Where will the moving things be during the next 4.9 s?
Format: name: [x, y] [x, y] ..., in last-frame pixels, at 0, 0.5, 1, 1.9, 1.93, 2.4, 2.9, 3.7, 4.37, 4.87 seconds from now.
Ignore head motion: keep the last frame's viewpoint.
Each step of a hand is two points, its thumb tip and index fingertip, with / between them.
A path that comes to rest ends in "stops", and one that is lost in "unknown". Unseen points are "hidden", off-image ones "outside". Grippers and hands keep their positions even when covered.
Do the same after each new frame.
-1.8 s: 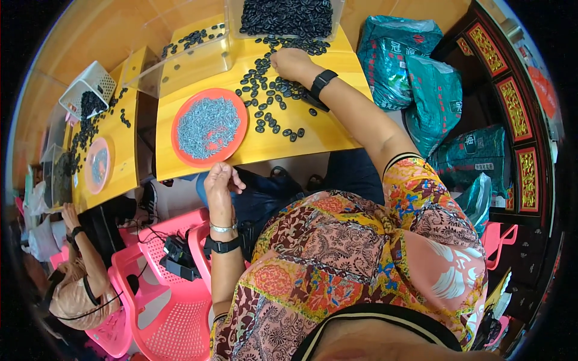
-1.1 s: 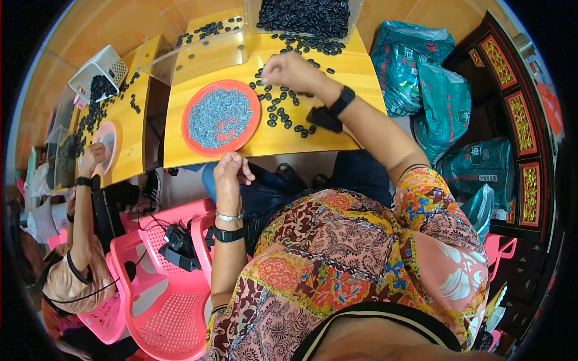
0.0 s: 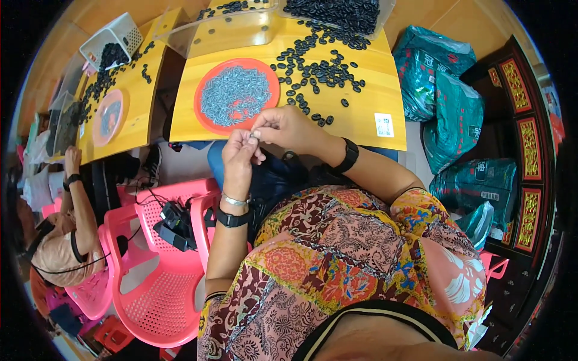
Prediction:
tiny metal spring: hidden hidden [243, 96] [248, 129] stops
right hand: [258, 133]/[256, 133] [252, 107]/[253, 102] [247, 96]/[245, 98] [250, 123]/[252, 126] stops

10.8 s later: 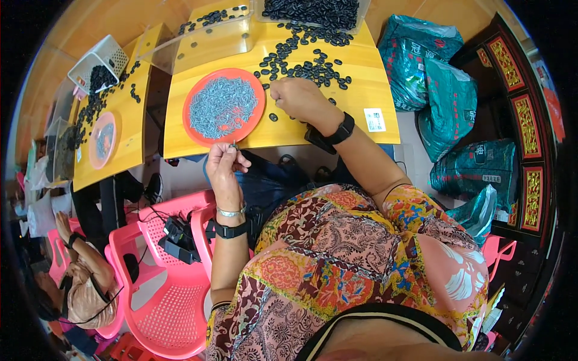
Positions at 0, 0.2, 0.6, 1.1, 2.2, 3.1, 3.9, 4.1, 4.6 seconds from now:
tiny metal spring: hidden [233, 142] [231, 143] hidden [220, 143] hidden [226, 142] [233, 143] [237, 144]
black oval cord-lock shell: hidden hidden [242, 121] [228, 142] [233, 129] [233, 139] [232, 138] [237, 133] [237, 137]
right hand: [280, 101]/[279, 97] [270, 101]/[269, 97] [247, 121]/[238, 117] [236, 143]/[232, 138] [241, 124]/[235, 125] [238, 141]/[228, 135] [240, 142]/[230, 134] [243, 134]/[233, 128] [242, 136]/[235, 133]

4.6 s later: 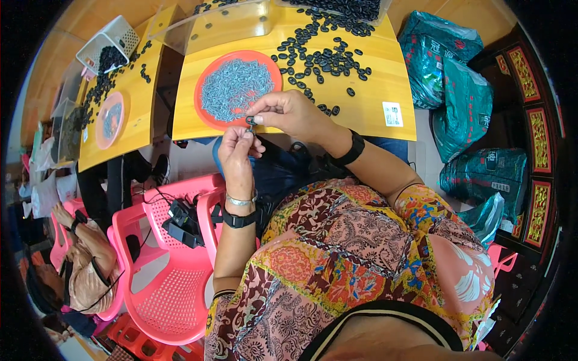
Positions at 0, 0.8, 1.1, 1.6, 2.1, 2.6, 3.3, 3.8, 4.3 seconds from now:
black oval cord-lock shell: [252, 120] [246, 128] [247, 126] [249, 132] [241, 138] outside hidden hidden hidden
left hand: [247, 132]/[249, 134] [242, 133]/[246, 135] [244, 131]/[247, 134] [246, 137]/[244, 135] [237, 142]/[237, 138] [251, 131]/[251, 133] [262, 134]/[260, 139] [265, 134]/[262, 141] unknown
right hand: [257, 119]/[249, 116] [254, 138]/[245, 127] [254, 137]/[244, 126] [259, 143]/[246, 131] [250, 148]/[238, 139] outside [297, 63]/[292, 62] [303, 57]/[300, 56] [303, 58]/[305, 61]

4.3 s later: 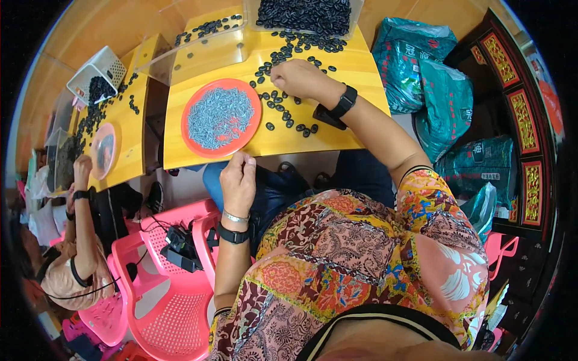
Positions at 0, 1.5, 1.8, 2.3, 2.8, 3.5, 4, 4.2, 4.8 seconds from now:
black oval plastic piece: hidden [271, 80] [243, 133] [242, 151] [306, 100] hidden hidden hidden hidden
right hand: [279, 80]/[281, 83] [274, 85]/[267, 81] [249, 133]/[239, 130] [249, 151]/[246, 150] [310, 97]/[305, 95] [295, 40]/[292, 36] [284, 42]/[282, 42] [285, 53]/[285, 51] [287, 67]/[287, 65]

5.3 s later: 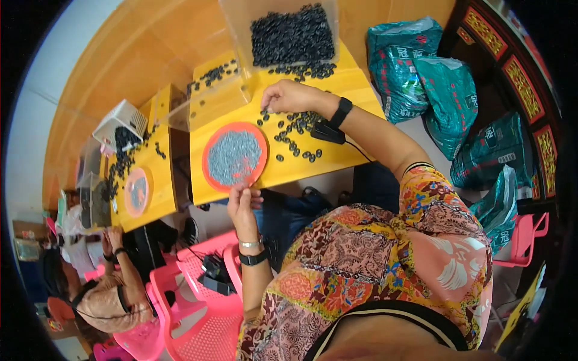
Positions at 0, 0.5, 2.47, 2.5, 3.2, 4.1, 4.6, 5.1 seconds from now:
small black plastic plunger: [265, 111] [247, 181] [241, 186] [241, 185] [247, 185] stops
tiny metal spring: hidden hidden [235, 149] [236, 147] [245, 175] [248, 182] stops
right hand: [272, 111]/[267, 110] [250, 179]/[245, 177] [239, 148]/[237, 147] [239, 148]/[237, 146] [249, 174]/[250, 176] [250, 178]/[254, 178] stops

